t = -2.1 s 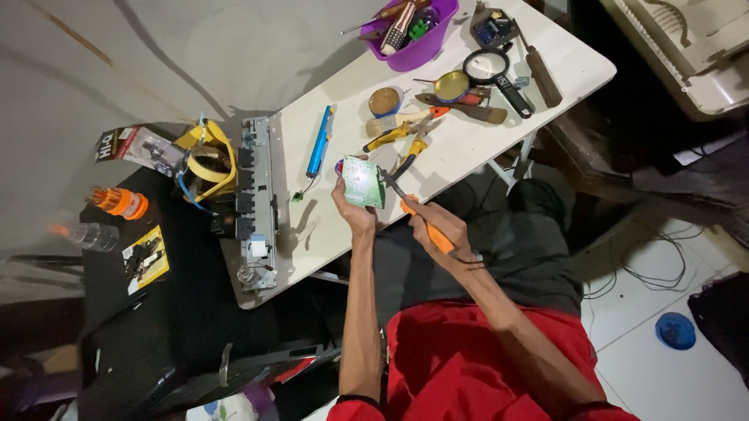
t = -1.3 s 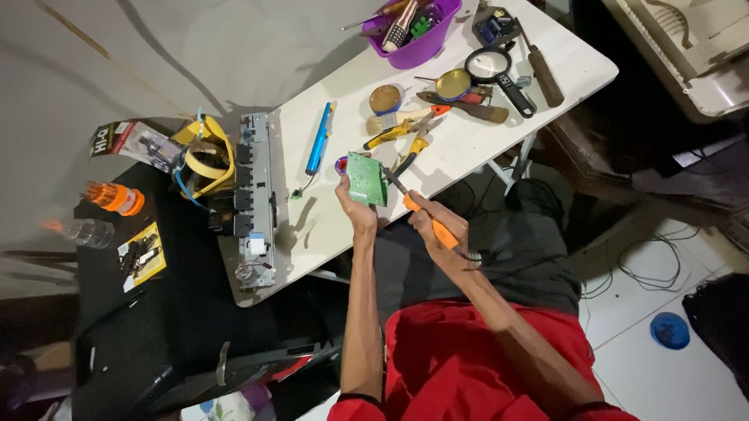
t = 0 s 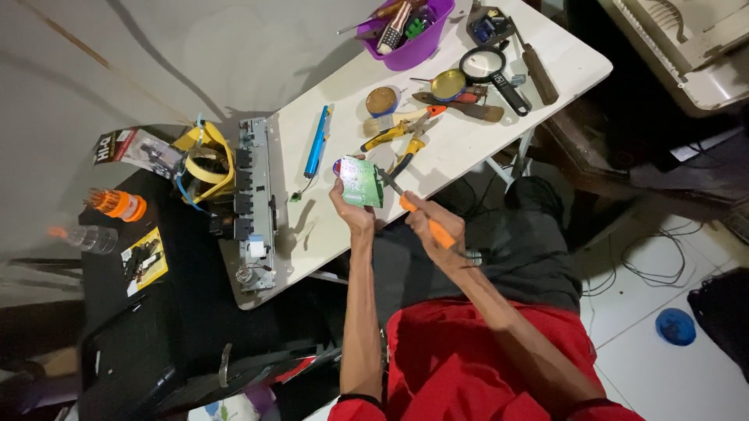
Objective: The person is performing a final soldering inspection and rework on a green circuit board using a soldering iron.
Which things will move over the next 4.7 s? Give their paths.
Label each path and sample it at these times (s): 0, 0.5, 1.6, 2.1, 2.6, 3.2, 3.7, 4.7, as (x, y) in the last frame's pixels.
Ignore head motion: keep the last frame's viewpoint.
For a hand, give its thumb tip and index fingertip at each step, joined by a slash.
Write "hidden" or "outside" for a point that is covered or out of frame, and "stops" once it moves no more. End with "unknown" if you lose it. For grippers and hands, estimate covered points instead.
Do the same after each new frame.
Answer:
green circuit board: (359, 182) (359, 182) (356, 183) (377, 198) (395, 197) (400, 195) (405, 196) (413, 192)
orange soldering iron: (420, 213) (420, 213) (441, 197) (435, 190) (462, 177) (464, 178) (459, 176) (457, 147)
left hand: (340, 182)/(355, 158) (339, 179)/(355, 157) (331, 186)/(342, 166) (352, 200)/(361, 168) (386, 204)/(377, 188) (383, 201)/(379, 207) (398, 203)/(388, 205) (380, 198)/(386, 176)
right hand: (415, 213)/(408, 192) (412, 214)/(407, 192) (434, 198)/(429, 175) (401, 203)/(419, 180) (426, 193)/(448, 166) (432, 199)/(437, 171) (438, 215)/(436, 165) (428, 166)/(444, 131)

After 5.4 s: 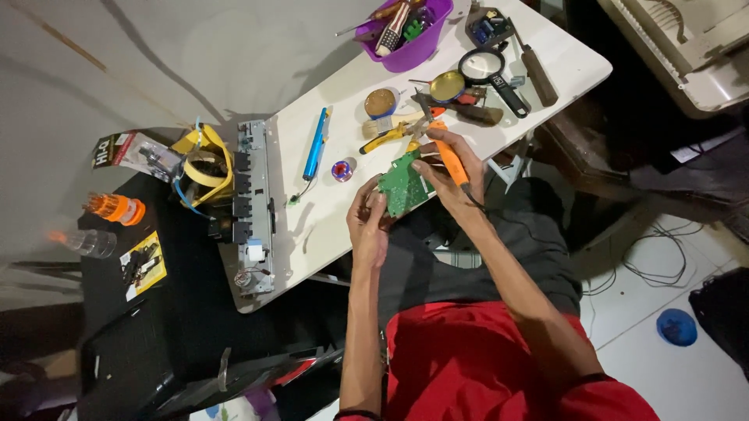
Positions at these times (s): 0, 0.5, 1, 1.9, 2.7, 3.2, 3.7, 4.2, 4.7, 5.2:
green circuit board: (406, 184) (402, 185) (394, 181) (402, 182) (408, 189) (406, 189) (405, 187) (396, 179) (388, 169) (406, 189)
orange soldering iron: (445, 144) (443, 150) (433, 149) (458, 160) (464, 159) (463, 159) (454, 155) (458, 168) (456, 164) (433, 167)
left hand: (383, 193)/(379, 176) (381, 191)/(377, 173) (374, 192)/(371, 176) (386, 208)/(382, 188) (388, 208)/(387, 192) (384, 207)/(380, 188) (382, 203)/(376, 185) (372, 193)/(368, 182) (368, 169)/(367, 163) (385, 177)/(388, 171)
right hand: (412, 161)/(429, 131) (416, 162)/(432, 135) (407, 165)/(420, 139) (416, 181)/(448, 145) (420, 188)/(457, 146) (421, 184)/(456, 146) (420, 179)/(450, 139) (447, 176)/(453, 147) (429, 183)/(437, 159) (394, 199)/(416, 158)

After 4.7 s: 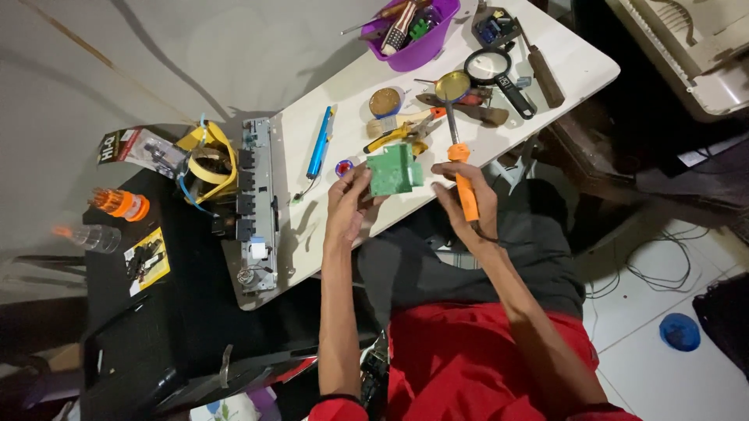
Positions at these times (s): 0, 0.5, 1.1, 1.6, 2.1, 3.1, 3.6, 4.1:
green circuit board: (393, 170) (410, 190) (403, 183) (403, 187) (402, 187) (401, 178) stops
orange soldering iron: (461, 166) (439, 168) (437, 166) (431, 170) (424, 169) (463, 180) (453, 198) (445, 200)
left hand: (372, 169)/(372, 163) (389, 178)/(393, 172) (373, 182)/(383, 172) (378, 179)/(386, 171) (377, 179)/(383, 174) (378, 176)/(379, 171) (370, 174)/(373, 169) (372, 176)/(374, 171)
right hand: (434, 185)/(443, 160) (399, 200)/(422, 159) (398, 204)/(420, 160) (398, 210)/(413, 167) (402, 204)/(407, 164) (468, 189)/(457, 154) (459, 193)/(441, 180) (443, 195)/(435, 188)

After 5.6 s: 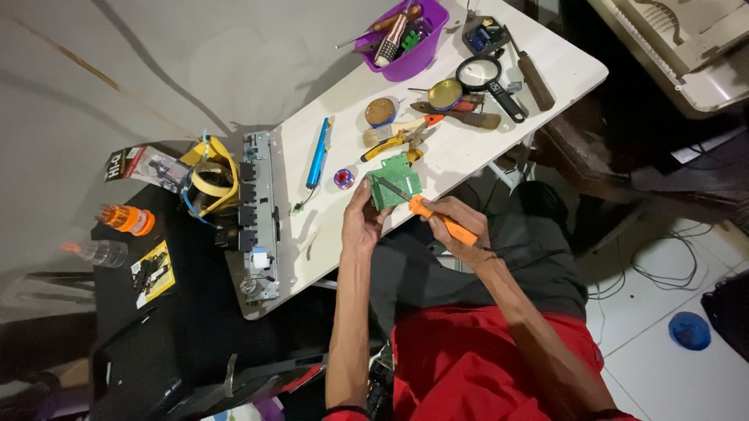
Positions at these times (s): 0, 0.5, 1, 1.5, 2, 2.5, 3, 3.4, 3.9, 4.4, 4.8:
green circuit board: (393, 182) (392, 183) (391, 181) (391, 182) (391, 181) (392, 181) (392, 179) (393, 182) (392, 180) (417, 195) (453, 211)
orange soldering iron: (431, 214) (426, 218) (421, 218) (421, 218) (423, 217) (422, 218) (421, 217) (420, 220) (424, 216) (479, 165) (492, 167)
left hand: (368, 180)/(371, 174) (368, 182)/(371, 178) (366, 180)/(370, 177) (364, 179)/(369, 176) (366, 178)/(368, 175) (366, 180)/(368, 177) (367, 179)/(368, 177) (367, 178)/(369, 176) (369, 179)/(368, 173) (403, 218)/(400, 198) (441, 233)/(439, 212)
right hand: (429, 216)/(425, 204) (421, 220)/(418, 209) (413, 224)/(411, 213) (416, 229)/(412, 215) (416, 226)/(412, 211) (415, 226)/(411, 212) (416, 227)/(412, 213) (417, 230)/(411, 216) (418, 225)/(413, 212) (470, 178)/(465, 164) (485, 172)/(481, 176)

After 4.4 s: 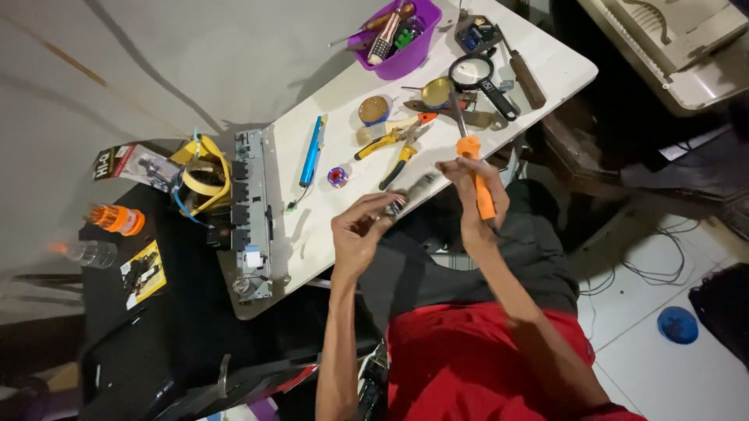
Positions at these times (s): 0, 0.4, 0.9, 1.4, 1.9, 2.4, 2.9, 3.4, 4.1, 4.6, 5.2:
green circuit board: (412, 193) (448, 209) (455, 212) (453, 213) (453, 210) (462, 213) (456, 223) (434, 226) (417, 213) (399, 172) (370, 165)
orange soldering iron: (474, 163) (487, 164) (494, 161) (493, 164) (496, 164) (511, 166) (489, 163) (442, 166) (396, 143) (462, 152) (448, 232)
left hand: (398, 216)/(396, 196) (436, 231)/(435, 211) (448, 238)/(443, 224) (442, 237)/(438, 223) (438, 235)/(438, 223) (451, 237)/(448, 220) (452, 224)/(449, 218) (436, 221)/(438, 215) (412, 210)/(416, 208) (397, 197)/(408, 187) (370, 189)/(379, 165)
right hand: (465, 176)/(460, 162) (480, 170)/(476, 174) (479, 161)/(481, 161) (476, 164)/(481, 168) (480, 161)/(478, 170) (485, 170)/(487, 178) (461, 165)/(476, 164) (407, 180)/(414, 173) (373, 154)/(372, 151) (449, 167)/(439, 141) (447, 237)/(444, 215)

